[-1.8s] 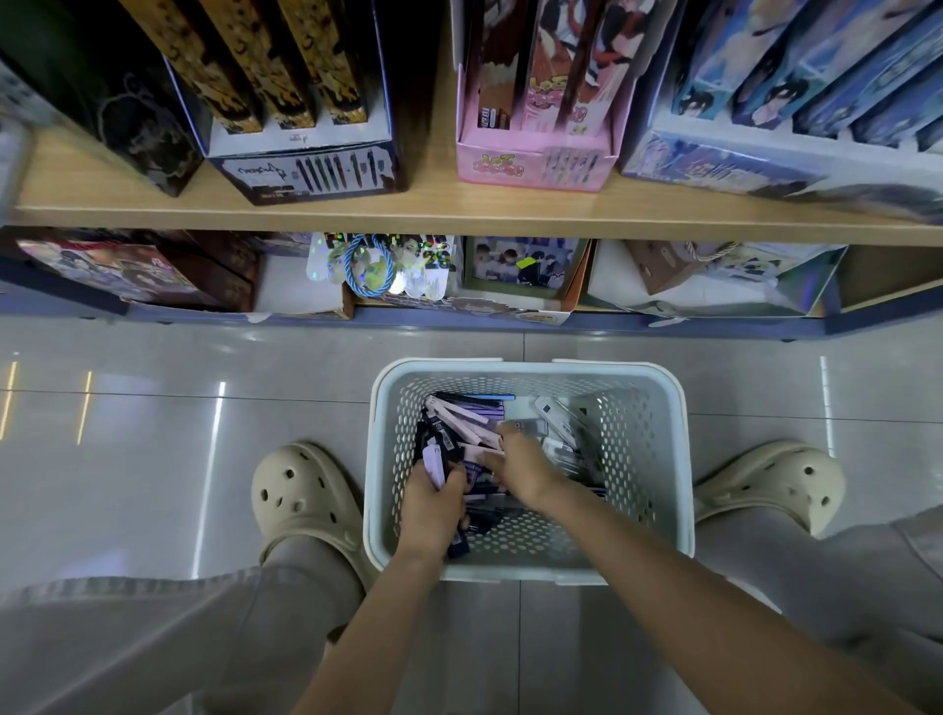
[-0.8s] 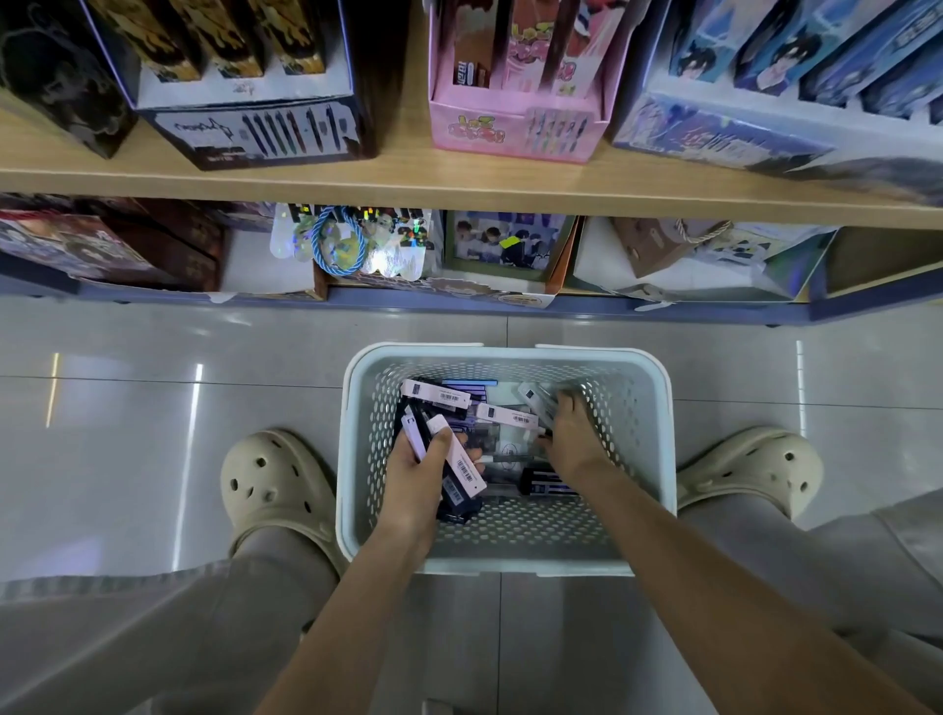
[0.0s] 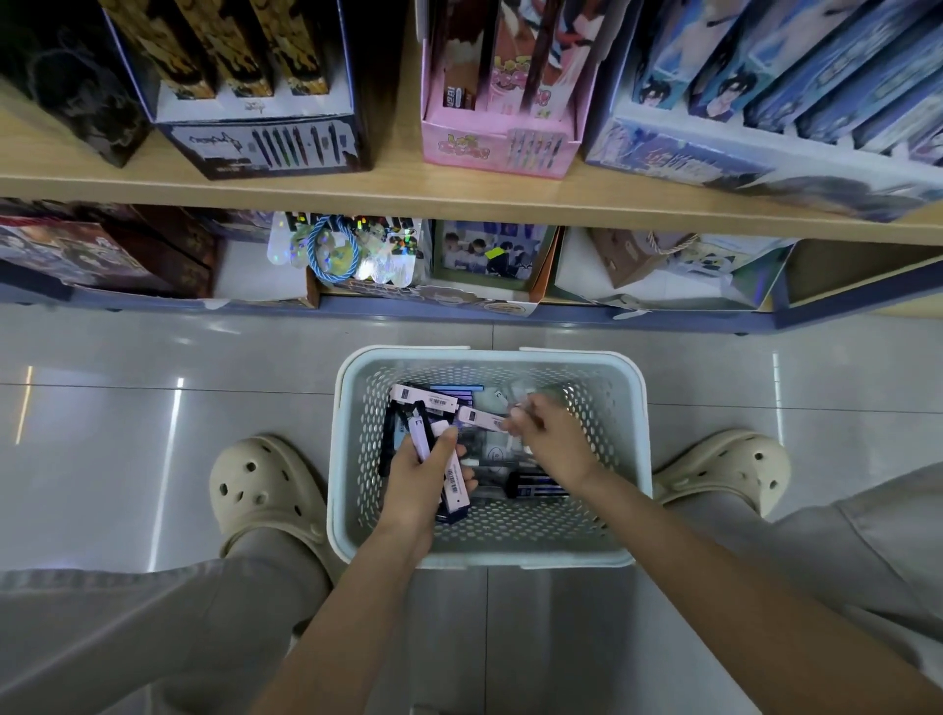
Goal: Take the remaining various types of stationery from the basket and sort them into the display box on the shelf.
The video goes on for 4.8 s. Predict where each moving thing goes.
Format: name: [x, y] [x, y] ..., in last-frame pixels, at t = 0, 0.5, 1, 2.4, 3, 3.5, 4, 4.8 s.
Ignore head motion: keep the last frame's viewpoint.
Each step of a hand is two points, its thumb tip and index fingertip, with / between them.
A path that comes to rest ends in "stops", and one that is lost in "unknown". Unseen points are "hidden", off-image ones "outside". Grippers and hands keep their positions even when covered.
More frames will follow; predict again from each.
lilac-pink lead case: [451, 470] [482, 449] [643, 371] hidden hidden hidden hidden hidden
clear lead case: [523, 405] [547, 410] outside hidden hidden hidden hidden hidden
black-capped striped lead case: [429, 433] [458, 434] hidden hidden hidden hidden hidden hidden
lavender lead case: [418, 436] [446, 430] [586, 311] hidden hidden hidden hidden hidden
navy lead case: [445, 503] [478, 530] [550, 517] hidden hidden hidden hidden hidden
left hand: [452, 428]/[456, 437] [489, 421]/[498, 422] [731, 253]/[718, 271] unknown
right hand: [512, 409]/[510, 421] [536, 402]/[532, 414] outside unknown

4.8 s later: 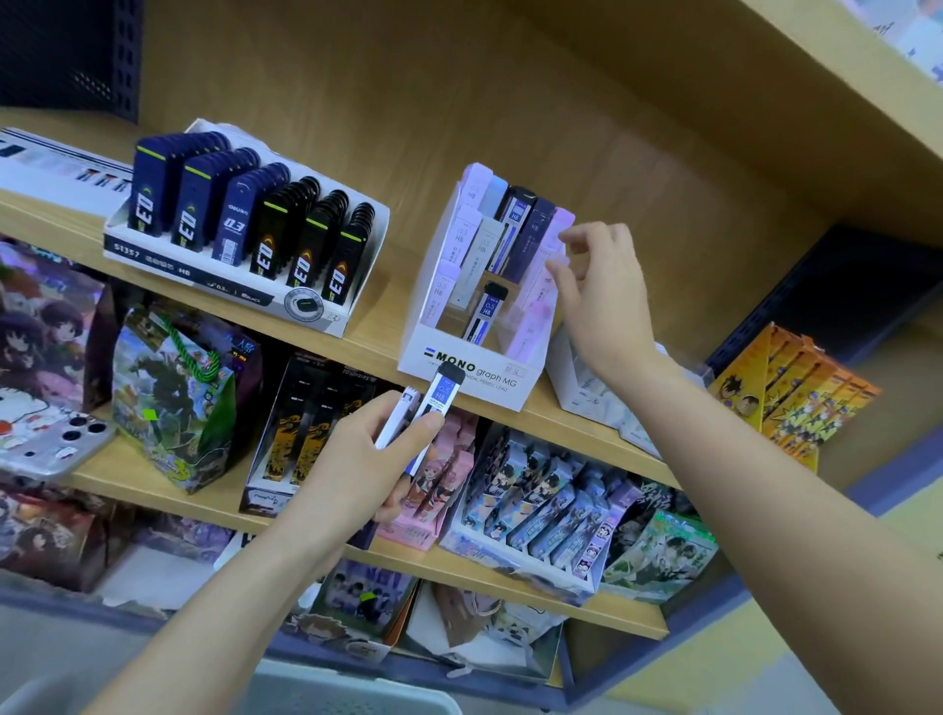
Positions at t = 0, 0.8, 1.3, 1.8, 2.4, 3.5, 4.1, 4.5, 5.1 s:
black-capped striped lead case: [432, 413] [508, 305] [485, 317] stops
lavender lead case: [395, 420] [368, 439] [369, 423] [401, 415] [473, 286] [439, 290] stops
navy lead case: [364, 531] [344, 522] [331, 529] [336, 521] [363, 467] [392, 424] [444, 389] [585, 223] [555, 206]
left hand: [433, 414]/[434, 428] [383, 412]/[399, 430] [386, 397]/[387, 425] [403, 403]/[417, 395] [371, 422]/[377, 410] [409, 426]/[409, 408] [407, 392]/[407, 387] [481, 358]/[481, 340] [478, 370]/[468, 367]
right hand: [554, 255]/[556, 239] [538, 278]/[533, 272] [500, 305]/[494, 294] [474, 328]/[464, 325] [502, 268]/[497, 268] [412, 386]/[402, 411] [478, 384]/[466, 371] [618, 213]/[608, 204] [577, 171]/[555, 165]

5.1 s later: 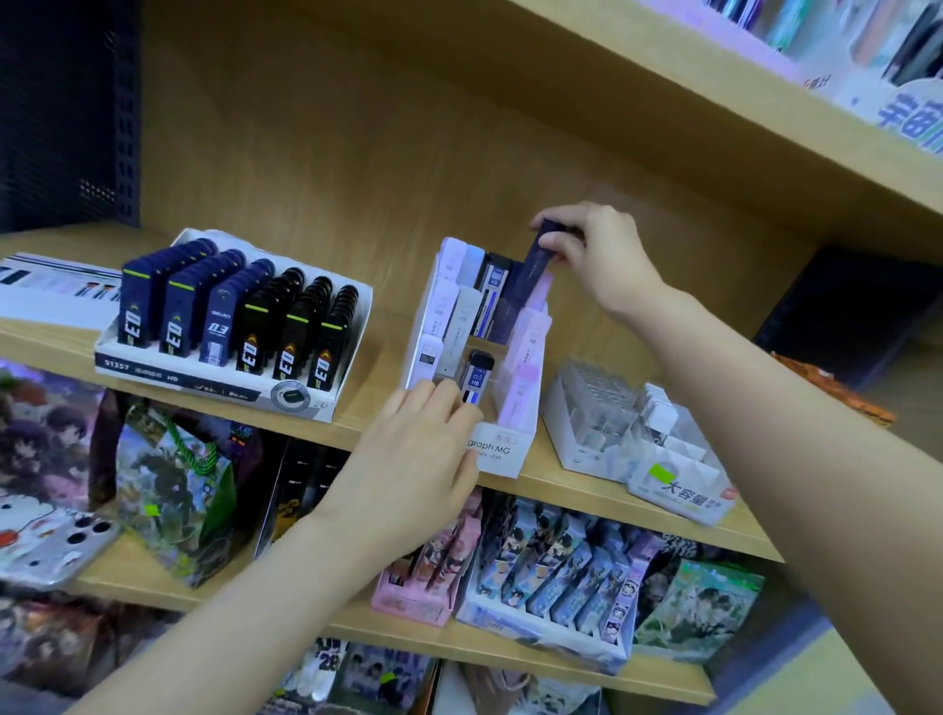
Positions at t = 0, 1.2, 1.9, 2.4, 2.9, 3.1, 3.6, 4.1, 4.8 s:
navy lead case: [532, 268] [504, 337] stops
left hand: [467, 446]/[460, 439] [447, 488]/[440, 469] outside outside outside outside outside outside outside
right hand: [549, 235]/[528, 230] [536, 346]/[536, 341] outside outside outside outside outside outside outside

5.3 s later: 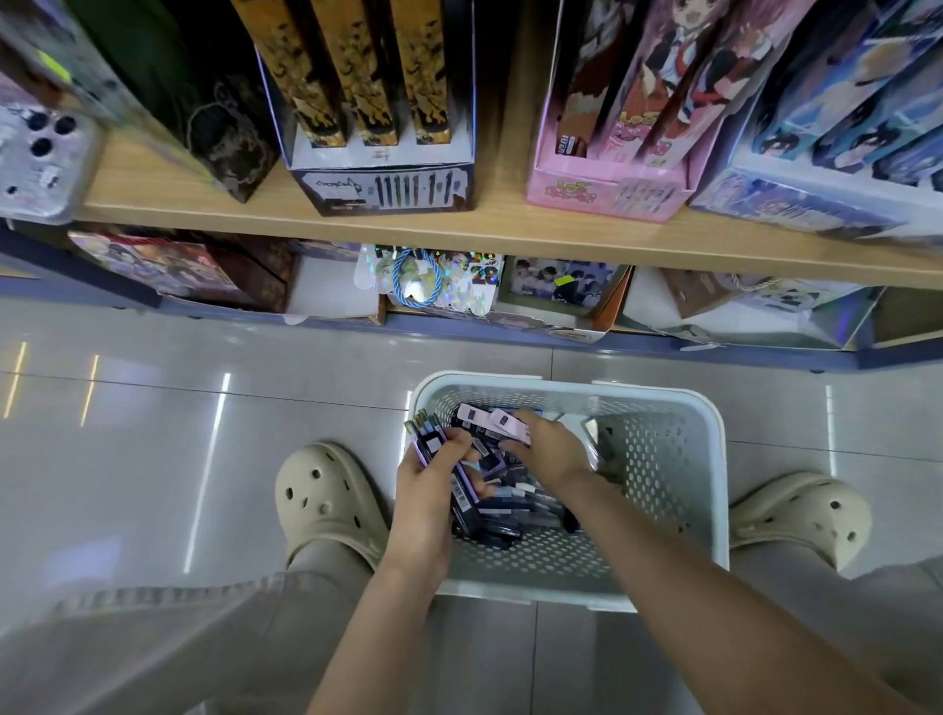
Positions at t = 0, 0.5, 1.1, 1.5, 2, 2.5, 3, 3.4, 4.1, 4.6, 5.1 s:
lilac-pink lead case: hidden [542, 446] [603, 476] [705, 627] hidden hidden hidden hidden hidden hidden hidden
pale pink lead case: [510, 426] [524, 441] [565, 456] [621, 512] outside hidden hidden hidden hidden hidden hidden
pale pink lead case: [480, 420] [510, 446] [565, 490] [612, 578] hidden hidden hidden hidden hidden hidden hidden
black-capped striped lead case: hidden hidden [589, 522] [628, 605] outside hidden hidden hidden hidden hidden hidden
black-capped striped lead case: [455, 489] [460, 502] [518, 525] [540, 559] [833, 555] hidden hidden hidden hidden hidden hidden
bunch of blue and purple lead cases: [424, 442] [438, 461] [484, 460] [512, 473] [800, 389] hidden hidden hidden hidden hidden hidden
left hand: [469, 435]/[468, 439] [468, 461]/[468, 461] [576, 471]/[578, 451] [633, 482]/[624, 481] unknown
right hand: [503, 437]/[514, 412] [528, 456]/[536, 445] [567, 485]/[565, 482] [624, 554]/[673, 633] unknown

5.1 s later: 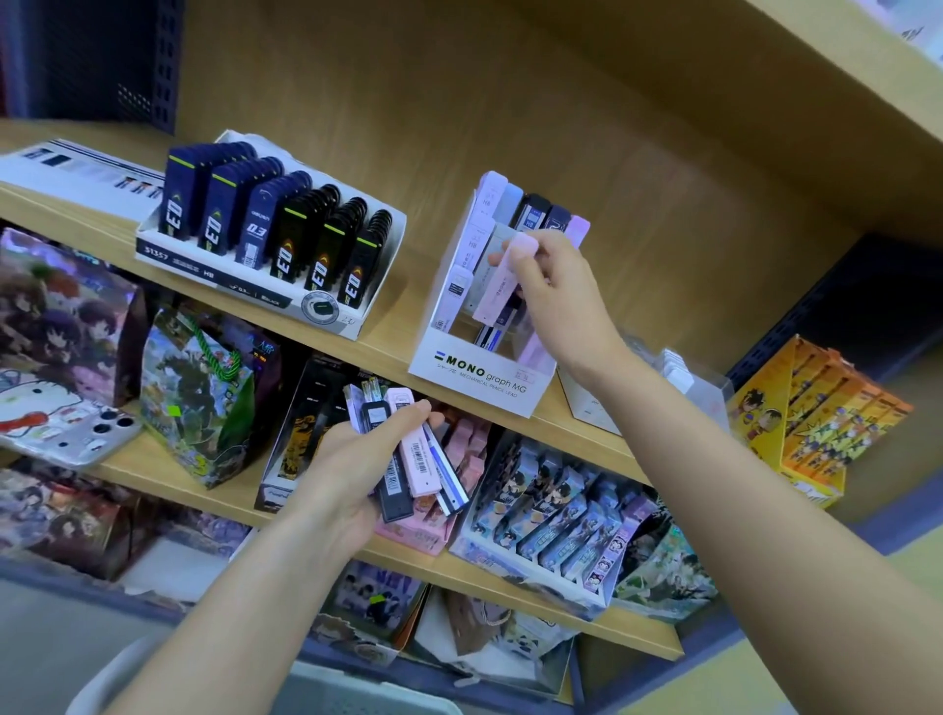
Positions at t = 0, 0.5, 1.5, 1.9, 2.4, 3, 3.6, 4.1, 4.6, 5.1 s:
pale pink lead case: [504, 280] [481, 299] [473, 308] stops
pale pink lead case: [414, 444] [402, 436] [385, 427] [399, 441] [408, 451] [392, 441] [426, 403] [447, 399] [509, 293] [486, 302]
black-capped striped lead case: [443, 475] [432, 466] [416, 450] [458, 448] [515, 317] [500, 323] stops
black-capped striped lead case: [389, 464] [376, 455] [361, 452] [368, 458] [376, 470] [359, 467] [350, 470] [354, 462] stops
purple lead case with green cap: hidden hidden hidden hidden hidden hidden [368, 460] [368, 450] [365, 434] [365, 433]
bunch of blue and purple lead cases: [359, 407] [343, 399] [322, 394] [347, 395] [356, 411] [332, 406] [328, 406] [326, 397] stops
left hand: [428, 401]/[434, 407] [414, 398]/[415, 401] [398, 382]/[403, 390] [420, 396]/[424, 404] [427, 402]/[419, 421] [402, 388]/[394, 412] [390, 380]/[391, 399] [373, 370]/[383, 401] [377, 374]/[390, 394] [380, 377]/[398, 395]
right hand: [515, 237]/[500, 249] [493, 271]/[497, 257] [436, 385]/[438, 407] [452, 445]/[455, 455] [532, 298]/[520, 295] [498, 326]/[498, 329] [424, 421]/[426, 418] [430, 409]/[433, 397] [513, 277]/[525, 254] [483, 288]/[495, 269]

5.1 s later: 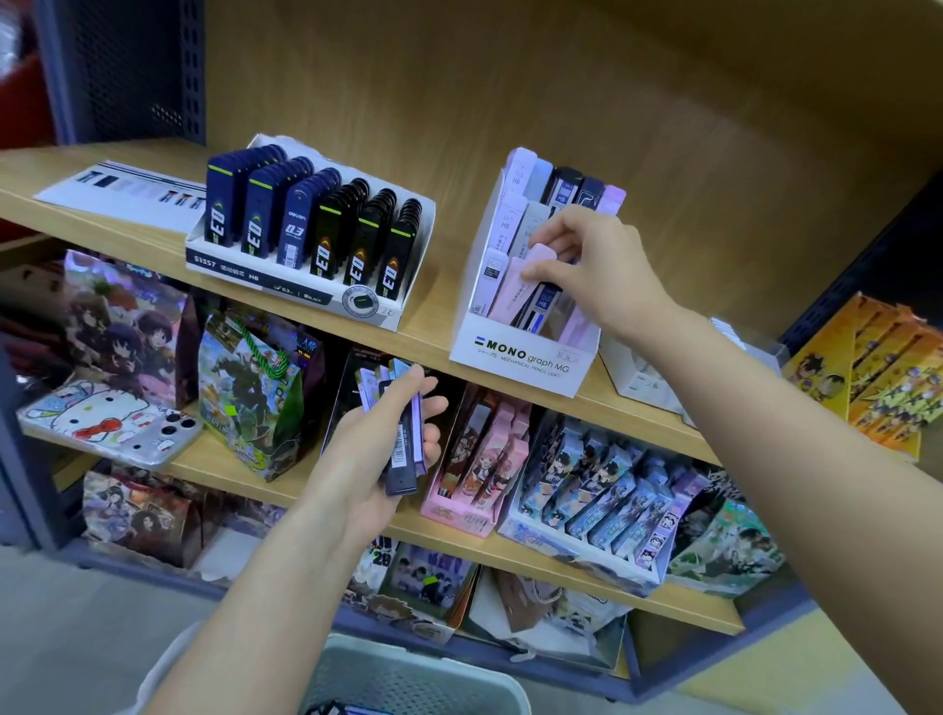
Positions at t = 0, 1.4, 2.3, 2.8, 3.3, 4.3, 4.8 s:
black-capped striped lead case: [399, 447] [507, 486] [627, 535] [634, 536] [662, 514] [579, 466] [560, 299]
purple lead case with green cap: [414, 422] [604, 442] [784, 350] [756, 362] [773, 363] stops
bunch of blue and purple lead cases: [373, 389] [484, 425] [577, 460] [622, 478] [633, 477] [529, 443] [440, 424]
left hand: [423, 366]/[442, 382] [535, 401]/[546, 424] [665, 501]/[659, 518] [675, 499]/[668, 520] [682, 480]/[687, 486] [569, 439]/[564, 457] [461, 395]/[476, 402]
right hand: [519, 269]/[531, 249] [578, 465]/[595, 433] [808, 325]/[812, 317] [769, 344]/[776, 325] [737, 391]/[730, 386] [606, 438]/[591, 422] [580, 280]/[583, 263]

